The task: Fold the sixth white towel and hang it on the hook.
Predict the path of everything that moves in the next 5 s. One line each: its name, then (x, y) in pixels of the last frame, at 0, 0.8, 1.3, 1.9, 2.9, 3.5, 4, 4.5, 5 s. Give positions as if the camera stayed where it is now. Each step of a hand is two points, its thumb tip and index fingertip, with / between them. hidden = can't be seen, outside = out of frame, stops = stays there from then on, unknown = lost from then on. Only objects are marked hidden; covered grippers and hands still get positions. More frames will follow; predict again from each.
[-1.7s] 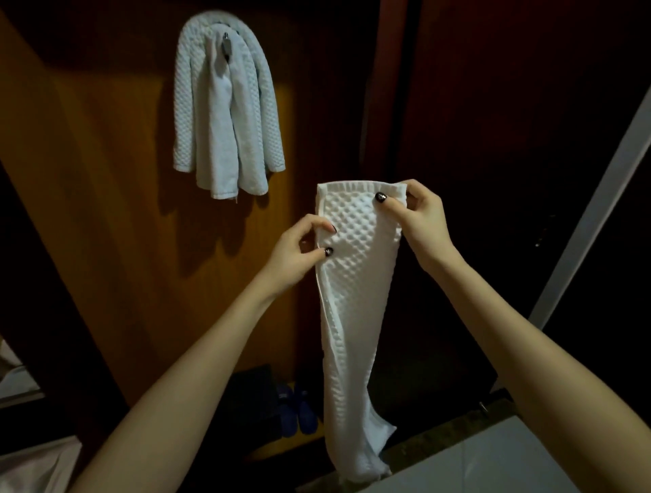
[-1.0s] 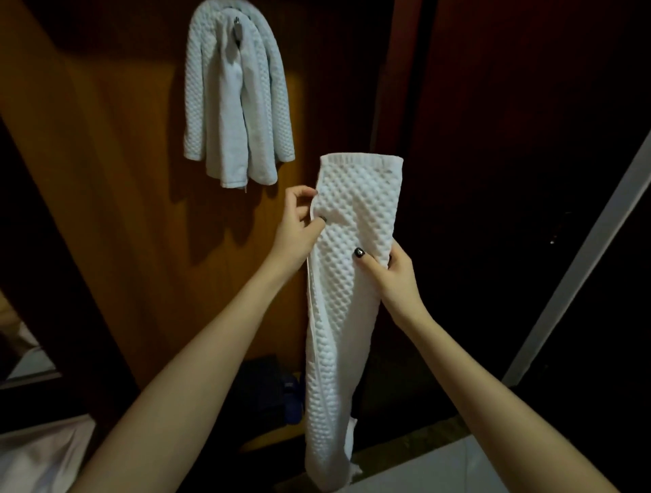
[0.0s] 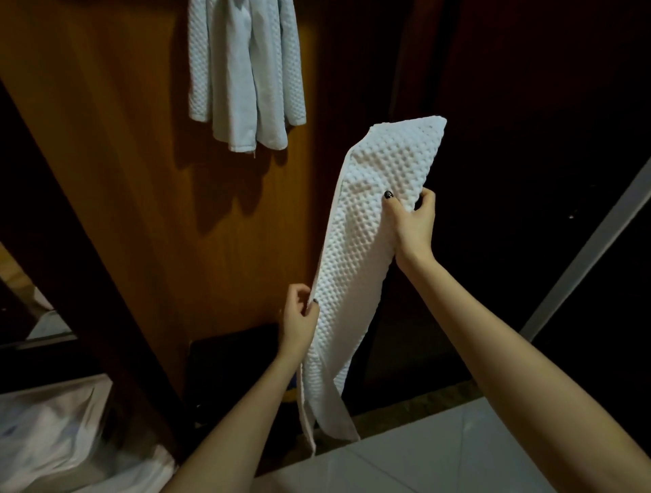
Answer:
white waffle-textured towel: (356, 264) (360, 277) (358, 268) (362, 253) (326, 275) (336, 290) (355, 276) (364, 277) (340, 292)
left hand: (315, 302)/(315, 293) (333, 286)/(324, 260) (343, 223)/(334, 235) (349, 223)/(340, 176) (323, 189)/(307, 184) (309, 280)/(316, 282) (314, 298)/(317, 302) (336, 308)/(335, 303) (335, 237)/(321, 266)
right hand: (389, 197)/(402, 194) (401, 207)/(399, 189) (388, 188)/(382, 168) (402, 160)/(395, 137) (347, 216)/(372, 179) (360, 231)/(375, 202) (377, 207)/(400, 174) (389, 205)/(399, 175) (378, 207)/(385, 177)

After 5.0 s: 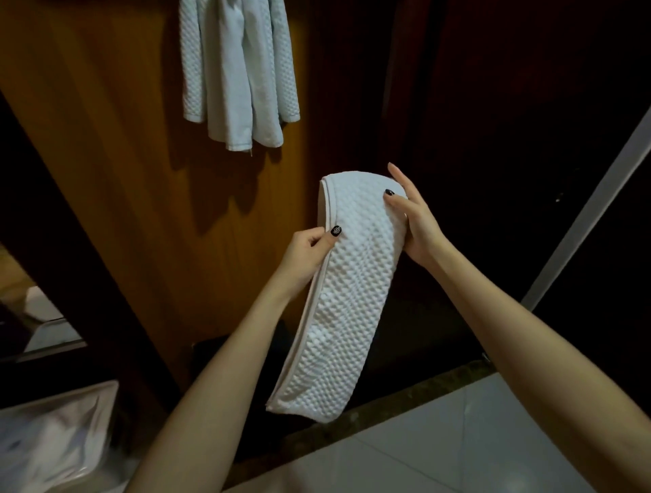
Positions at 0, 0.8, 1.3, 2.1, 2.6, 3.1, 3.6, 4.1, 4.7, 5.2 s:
white waffle-textured towel: (349, 280) (358, 292) (357, 282) (342, 277) (307, 275) (319, 250) (362, 247) (388, 244) (385, 208) (355, 165)
left hand: (343, 227)/(330, 256) (326, 210)/(350, 214) (331, 200)/(347, 204) (317, 214)/(331, 216) (297, 212)/(271, 182) (291, 200)/(282, 195) (322, 237)/(338, 245) (368, 254)/(353, 263) (361, 224)/(359, 179) (317, 208)/(326, 194)
right hand: (381, 197)/(386, 168) (386, 204)/(403, 190) (380, 223)/(387, 224) (373, 200)/(378, 191) (336, 219)/(348, 171) (337, 197)/(337, 157) (391, 148)/(375, 158) (457, 117)/(429, 136) (456, 108)/(449, 103) (418, 66)/(426, 39)

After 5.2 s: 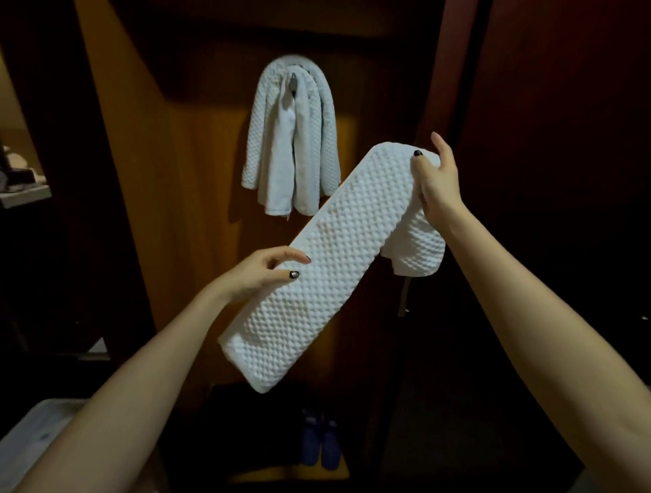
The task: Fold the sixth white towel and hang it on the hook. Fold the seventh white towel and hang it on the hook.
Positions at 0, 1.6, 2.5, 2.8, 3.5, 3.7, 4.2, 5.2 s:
white waffle-textured towel: (344, 239) (277, 47) (281, 47) (285, 47) (290, 46) (290, 47) (294, 51) (328, 114)
left hand: (299, 272)/(309, 261) (225, 56)/(231, 53) (244, 88)/(251, 88) (262, 53)/(264, 41) (261, 54)/(263, 50) (254, 87)/(252, 70) (248, 132)/(248, 122) (241, 235)/(237, 213)
right hand: (415, 160)/(429, 137) (326, 33)/(339, 42) (323, 60)/(326, 71) (328, 71)/(336, 56) (331, 74)/(334, 66) (333, 105)/(341, 85) (346, 130)/(344, 111) (289, 235)/(301, 219)

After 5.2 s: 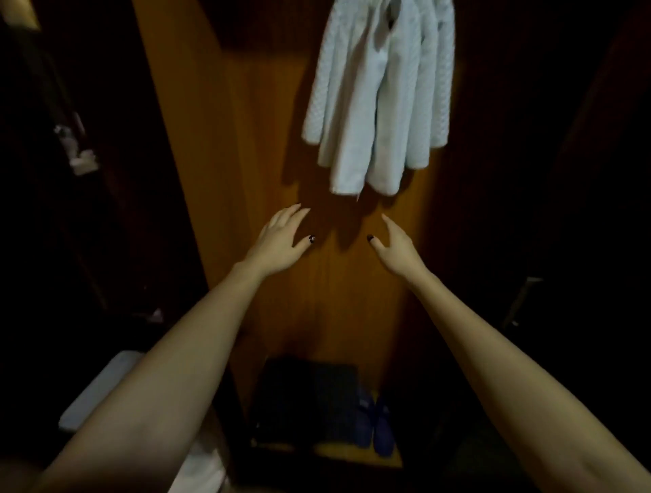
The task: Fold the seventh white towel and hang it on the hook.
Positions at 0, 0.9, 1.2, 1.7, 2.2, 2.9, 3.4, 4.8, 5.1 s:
small white towel with blue logo: hidden (135, 407) (135, 407) (135, 407) (134, 414) (106, 417) (54, 393) (45, 469) outside
left hand: (310, 236)/(304, 206) (51, 480)/(50, 441) (58, 455)/(58, 426) (97, 457)/(93, 440) (116, 454)/(114, 443) (62, 430)/(55, 438) outside (28, 395)/(34, 393) (75, 428)/(87, 421)
right hand: (369, 237)/(384, 215) (136, 442)/(142, 409) (114, 427)/(118, 404) (131, 421)/(133, 409) (127, 430)/(125, 420) (126, 391)/(132, 391) (107, 340)/(117, 342) (3, 429)/(12, 431) (71, 446)/(82, 444)

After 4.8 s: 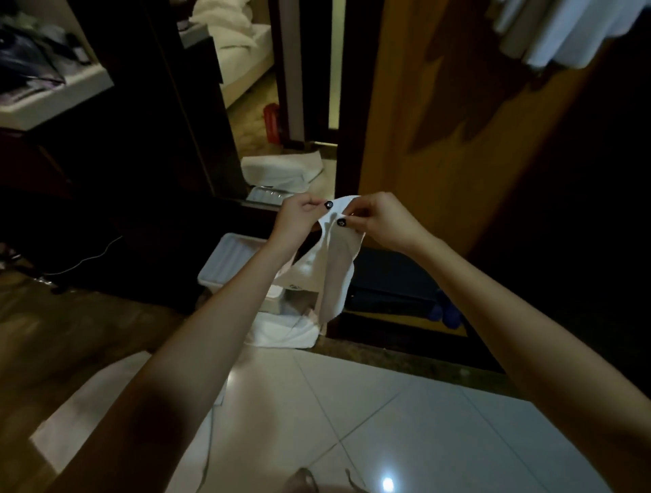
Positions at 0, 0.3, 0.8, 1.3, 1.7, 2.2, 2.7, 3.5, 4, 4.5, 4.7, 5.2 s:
small white towel with blue logo: (331, 259) (400, 283) (519, 313) (594, 305) (618, 308) outside outside (632, 263) (604, 269) (593, 294) (594, 300) (616, 310)
left hand: (328, 206)/(329, 206) (405, 219)/(413, 215) (571, 243)/(576, 219) outside outside outside outside outside outside (628, 225)/(639, 221) (641, 225)/(645, 224) outside
right hand: (342, 219)/(342, 223) (420, 225)/(423, 226) (575, 241)/(589, 256) outside outside outside outside outside outside outside outside outside

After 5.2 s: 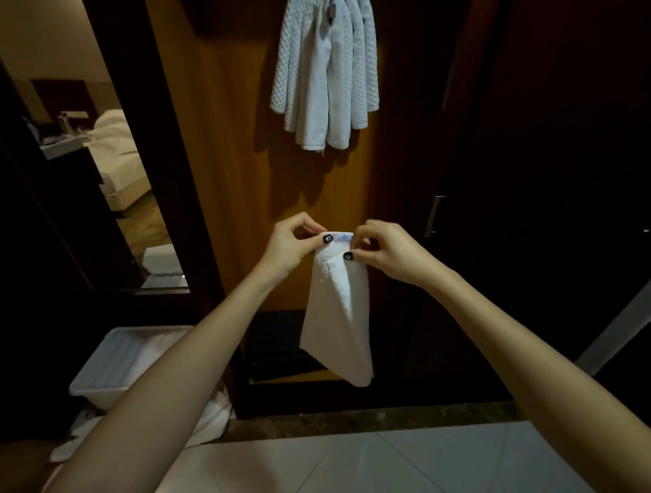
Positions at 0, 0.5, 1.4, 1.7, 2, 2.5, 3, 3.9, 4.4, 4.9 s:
small white towel with blue logo: (339, 305) (336, 294) (353, 285) (344, 280) (344, 270) (350, 229) (369, 230) (377, 245) (381, 247) (387, 243)
left hand: (330, 237)/(323, 234) (329, 222)/(333, 216) (338, 213)/(329, 194) (339, 217)/(323, 174) (329, 206)/(314, 187) (337, 295)/(318, 285) (320, 277)/(325, 272) (341, 273)/(341, 264) (350, 289)/(349, 297) (337, 285)/(346, 286)
right hand: (345, 254)/(353, 255) (351, 220)/(354, 227) (356, 206)/(370, 208) (354, 211)/(367, 161) (356, 224)/(338, 206) (375, 201)/(381, 179) (407, 209)/(417, 192) (404, 208)/(408, 179) (404, 197)/(404, 178) (420, 195)/(419, 186)

